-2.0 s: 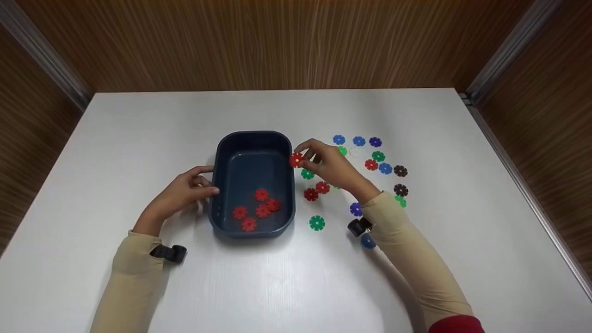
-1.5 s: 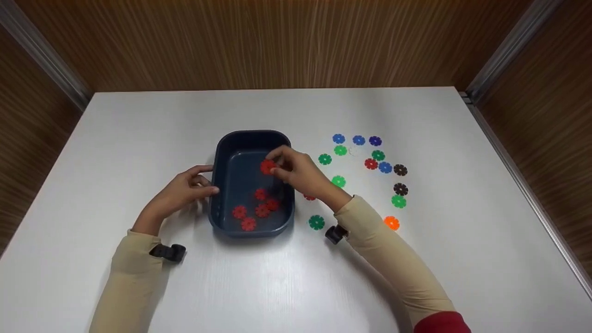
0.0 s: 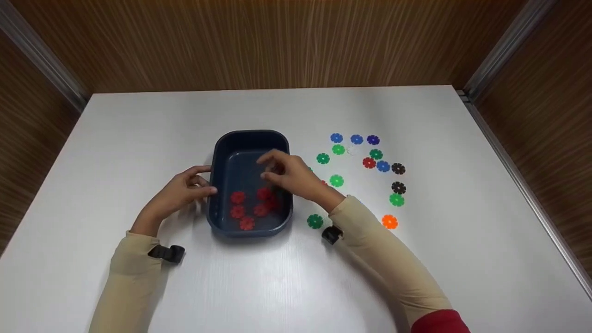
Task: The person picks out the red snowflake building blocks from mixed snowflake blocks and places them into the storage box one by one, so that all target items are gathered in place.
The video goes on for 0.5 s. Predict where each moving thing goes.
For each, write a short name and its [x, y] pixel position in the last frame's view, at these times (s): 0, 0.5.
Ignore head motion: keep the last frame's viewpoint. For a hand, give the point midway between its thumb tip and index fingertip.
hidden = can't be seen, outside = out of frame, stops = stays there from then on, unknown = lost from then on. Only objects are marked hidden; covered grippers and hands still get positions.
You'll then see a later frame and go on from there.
right hand: [266, 168] [316, 149]

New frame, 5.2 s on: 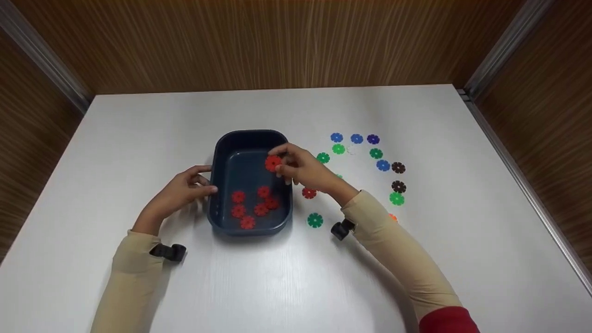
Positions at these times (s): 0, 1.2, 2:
red snowflake block: [273, 163] [253, 194] [253, 194]
right hand: [277, 160] [283, 164] [320, 181]

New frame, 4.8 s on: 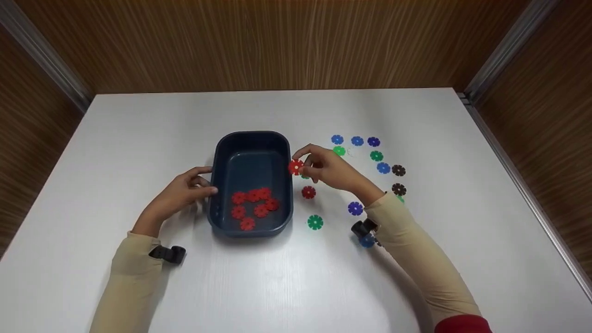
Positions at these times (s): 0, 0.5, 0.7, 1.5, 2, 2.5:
red snowflake block: [296, 167] [268, 171] [258, 173] [248, 188] [230, 208] [230, 208]
right hand: [301, 163] [275, 166] [265, 169] [255, 184] [253, 187] [262, 177]

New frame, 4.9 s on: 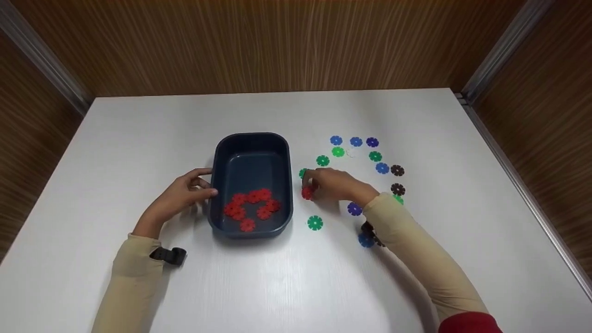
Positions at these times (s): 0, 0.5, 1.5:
red snowflake block: [308, 192] [311, 189] [305, 165]
right hand: [312, 190] [315, 187] [310, 161]

